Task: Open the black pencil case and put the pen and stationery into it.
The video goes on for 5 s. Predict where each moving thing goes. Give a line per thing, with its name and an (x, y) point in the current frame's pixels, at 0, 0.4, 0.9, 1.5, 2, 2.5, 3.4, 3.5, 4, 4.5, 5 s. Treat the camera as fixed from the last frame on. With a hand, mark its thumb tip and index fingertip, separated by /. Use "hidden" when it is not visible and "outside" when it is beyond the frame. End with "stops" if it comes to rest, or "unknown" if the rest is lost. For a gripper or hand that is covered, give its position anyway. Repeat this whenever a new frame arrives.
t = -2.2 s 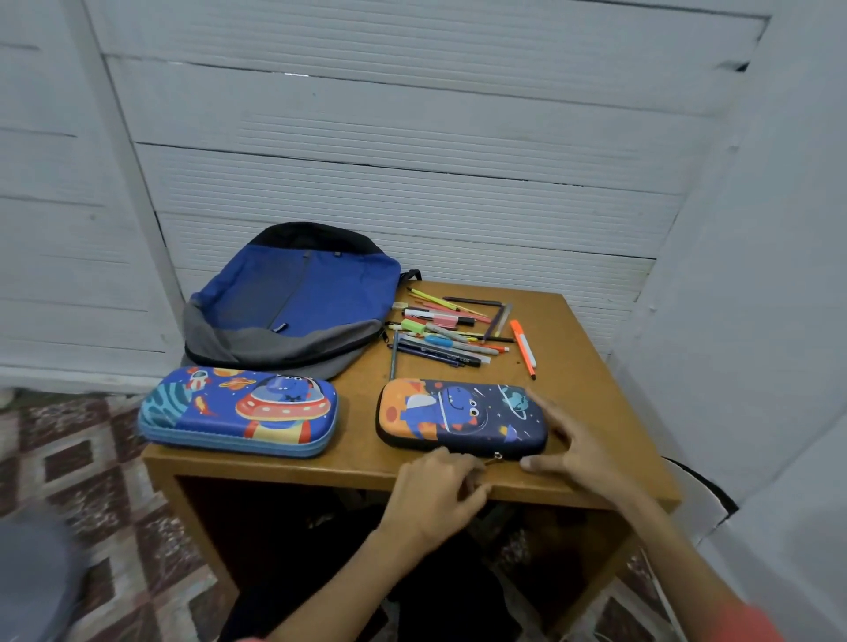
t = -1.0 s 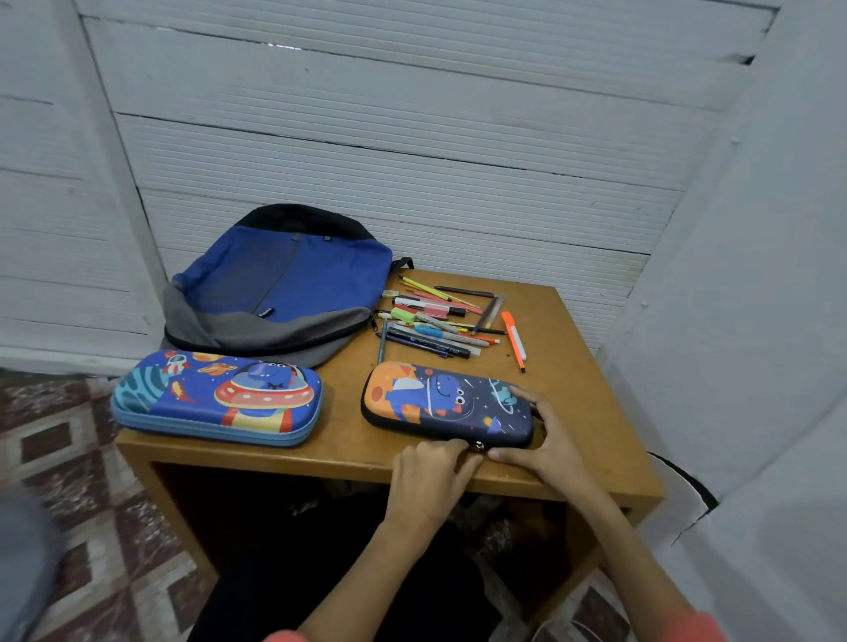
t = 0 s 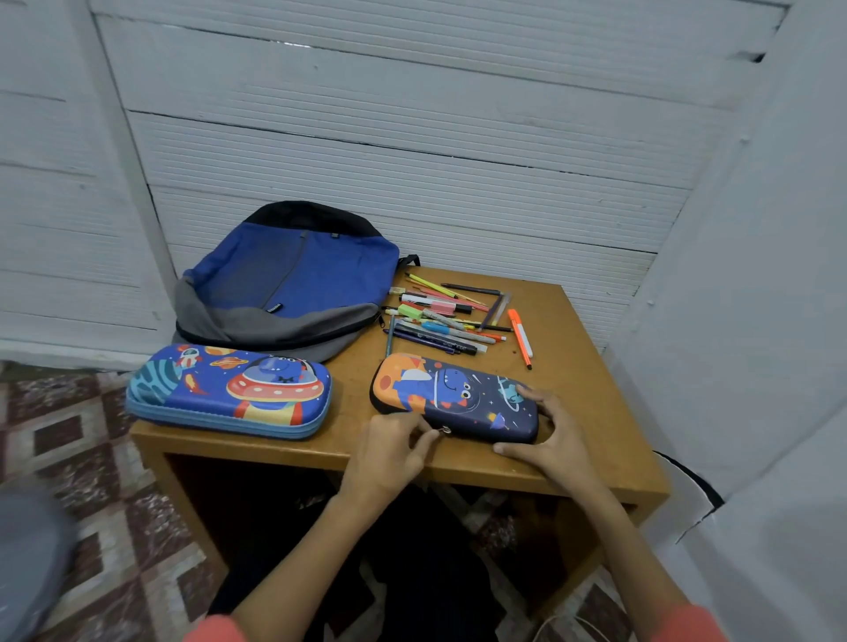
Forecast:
black pencil case with dinosaur lid: (454, 397) (456, 398) (447, 396) (460, 400) (462, 412) (437, 399) (445, 398) (440, 395) (417, 386) (447, 400) (469, 410)
left hand: (440, 429)/(437, 429) (371, 408)/(369, 408) (372, 411)/(370, 411) (371, 412)/(369, 411) (375, 408)/(369, 409) (373, 415)/(369, 414) (422, 391)/(409, 382) (424, 383)/(410, 390) (361, 357)/(356, 346) (380, 409)/(364, 416) (405, 406)/(393, 372)
right hand: (492, 447)/(517, 388) (495, 447)/(517, 391) (449, 438)/(488, 354) (419, 429)/(421, 360) (473, 451)/(417, 387) (450, 413)/(395, 389) (481, 412)/(479, 368) (474, 392)/(473, 349) (383, 420)/(397, 374) (454, 482)/(445, 412) (472, 443)/(469, 403)

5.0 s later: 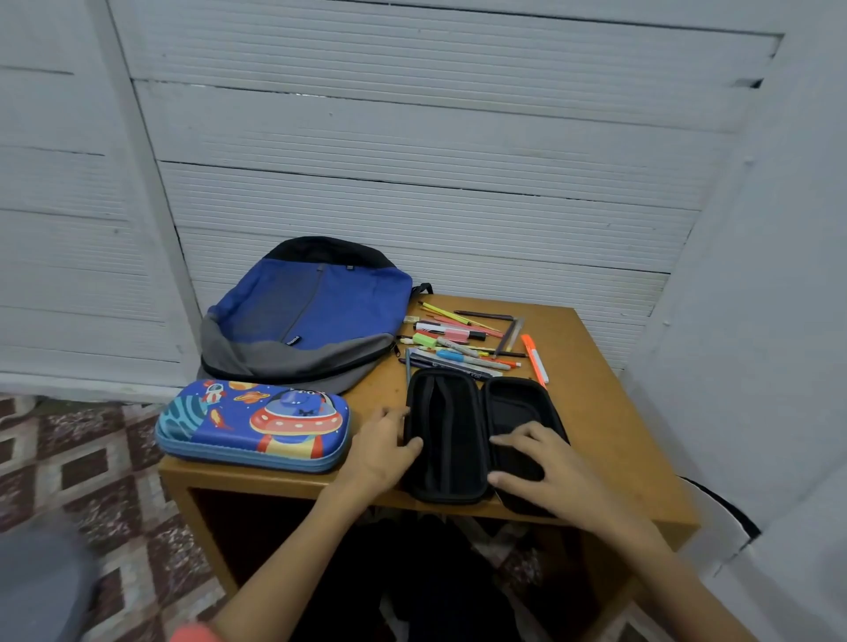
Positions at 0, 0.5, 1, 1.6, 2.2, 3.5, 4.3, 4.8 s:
bunch of black pens: (447, 365) (447, 365) (447, 365) (407, 310) (416, 440) (418, 425) stops
left hand: (421, 437)/(408, 402) (430, 416)/(423, 396) (417, 415)/(420, 402) stops
right hand: (490, 474)/(485, 432) (460, 458)/(453, 431) (471, 363)/(463, 353) (471, 343)/(467, 316) (424, 435)/(425, 393) (464, 426)/(438, 425) (460, 444)/(449, 451) (463, 441)/(444, 447)

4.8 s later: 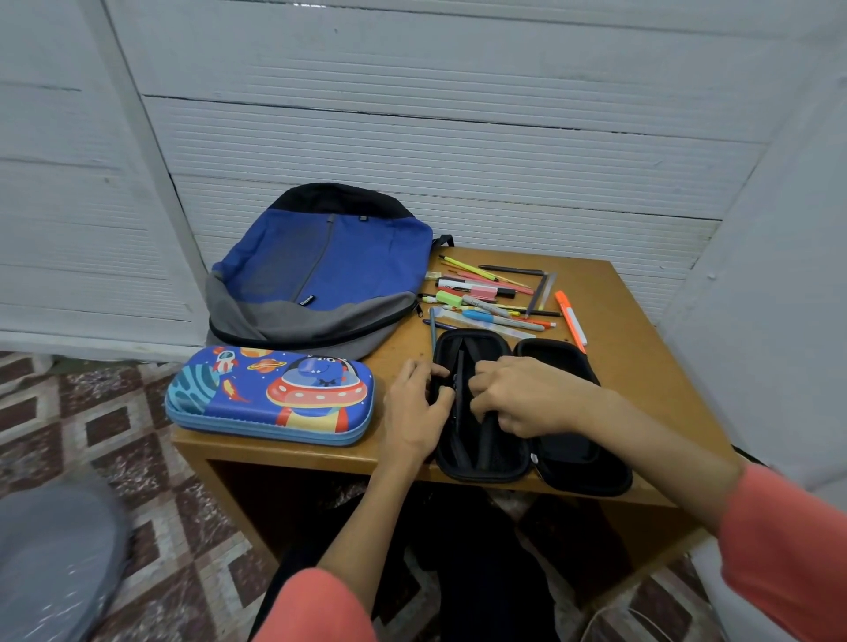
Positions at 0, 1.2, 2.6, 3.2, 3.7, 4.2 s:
bunch of black pens: (467, 405) (472, 407) (478, 407) (489, 407) stops
black and white marker: (476, 287) (476, 287) (476, 287) (476, 287) (470, 285) (512, 267)
left hand: (446, 383)/(447, 370) (442, 385)/(446, 371) (444, 385)/(447, 371) (454, 394)/(477, 390) (456, 396)/(481, 392) (452, 397)/(474, 384)
right hand: (500, 412)/(478, 418) (493, 405)/(484, 409) (494, 386)/(493, 398) (519, 322)/(508, 320) (514, 297)/(501, 295) (526, 255)/(527, 249)

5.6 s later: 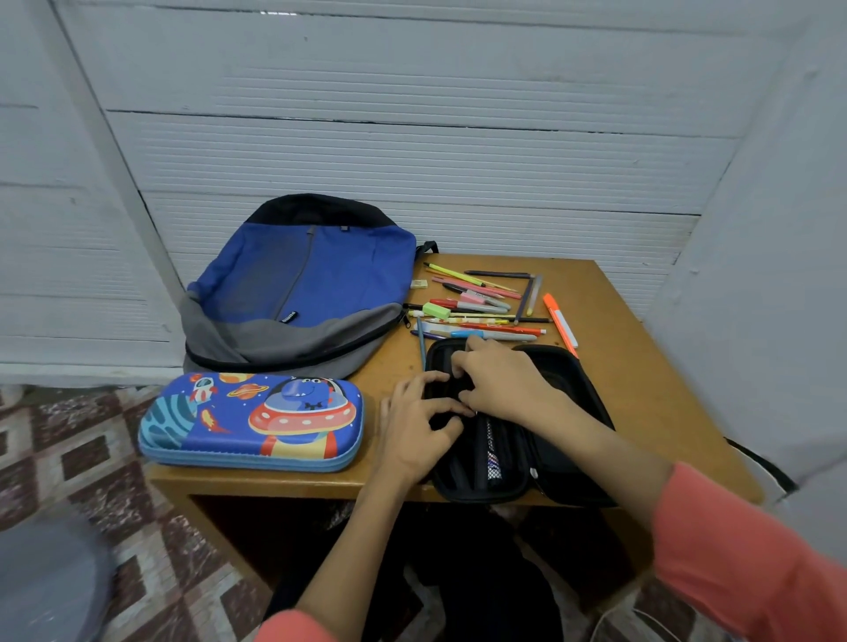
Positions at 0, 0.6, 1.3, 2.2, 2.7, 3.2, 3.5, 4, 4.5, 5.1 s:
black pencil: (516, 319) (516, 319) (516, 319) (496, 308) (481, 319) (452, 378) (451, 388) hidden hidden hidden
blue pencil: (422, 345) (422, 345) (422, 345) (422, 345) (422, 345) (422, 345) (422, 345) (436, 326) (452, 303) (451, 409)
left hand: (462, 417)/(473, 412) (466, 413)/(473, 405) (446, 411)/(437, 360) (444, 411)/(442, 369) (445, 407)/(443, 373) (445, 405)/(443, 372) (448, 401)/(444, 370) (440, 399)/(454, 390) (440, 402)/(454, 395) (440, 400)/(448, 379)
right hand: (460, 386)/(455, 367) (495, 332)/(491, 332) (552, 331)/(539, 328) (536, 320)/(526, 314) (479, 322)/(514, 272) (447, 396)/(456, 348) (443, 398)/(452, 361) (413, 337)/(413, 337) (459, 291)/(455, 284) (451, 403)/(443, 375)

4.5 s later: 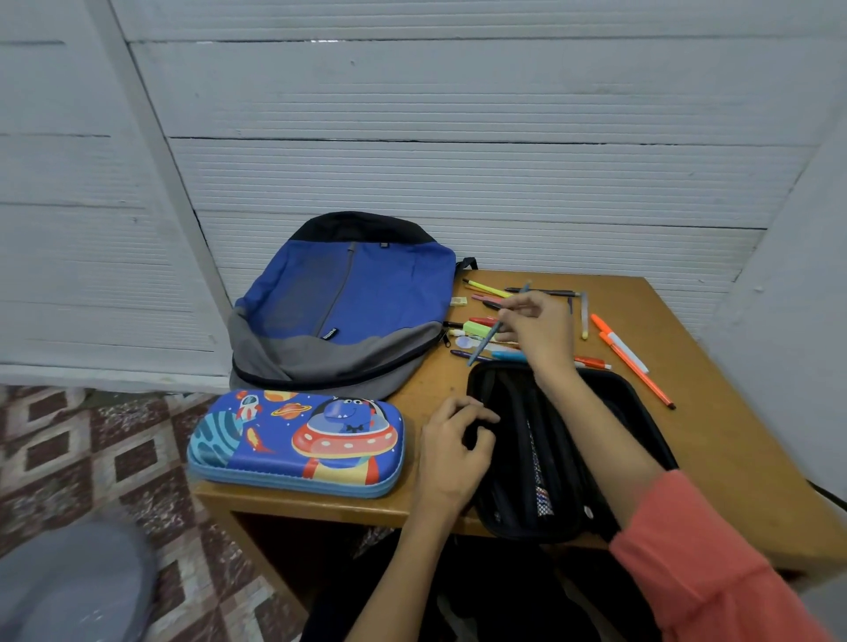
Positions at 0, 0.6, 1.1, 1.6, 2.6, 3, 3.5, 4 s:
blue pencil: (498, 326) (498, 439) (496, 437) (496, 435) (496, 435) hidden hidden hidden
pale yellow pen: (526, 337) (526, 337) (526, 337) (525, 335) (556, 329) (512, 449) (504, 439) (500, 436)
left hand: (484, 429)/(499, 421) (484, 427)/(492, 405) (484, 424)/(492, 401) (499, 428)/(493, 401) (496, 434)/(494, 403) (495, 434)/(493, 402) (501, 435)/(495, 397) (507, 433)/(495, 398)
right hand: (504, 312)/(500, 305) (495, 430)/(486, 399) (504, 427)/(486, 405) (574, 337)/(557, 330) (596, 250)/(590, 249) (493, 360)/(493, 359) (491, 395)/(495, 367) (493, 405)/(490, 372)

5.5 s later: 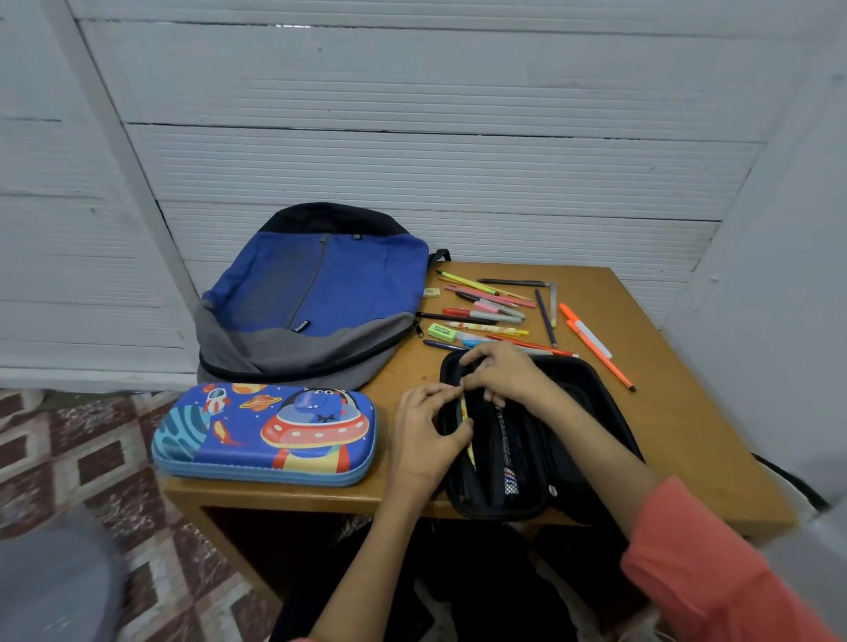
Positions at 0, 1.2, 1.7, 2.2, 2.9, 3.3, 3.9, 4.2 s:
orange and pink pencil pair: (490, 295) (499, 301) (527, 279) (497, 373) (478, 425) (480, 430) stops
right hand: (462, 384)/(461, 368) (536, 316)/(540, 317) (549, 280)/(548, 282) (511, 321)/(512, 325) (465, 384)/(471, 385) (464, 385)/(472, 369) (467, 383)/(466, 371) (471, 397)/(468, 373)

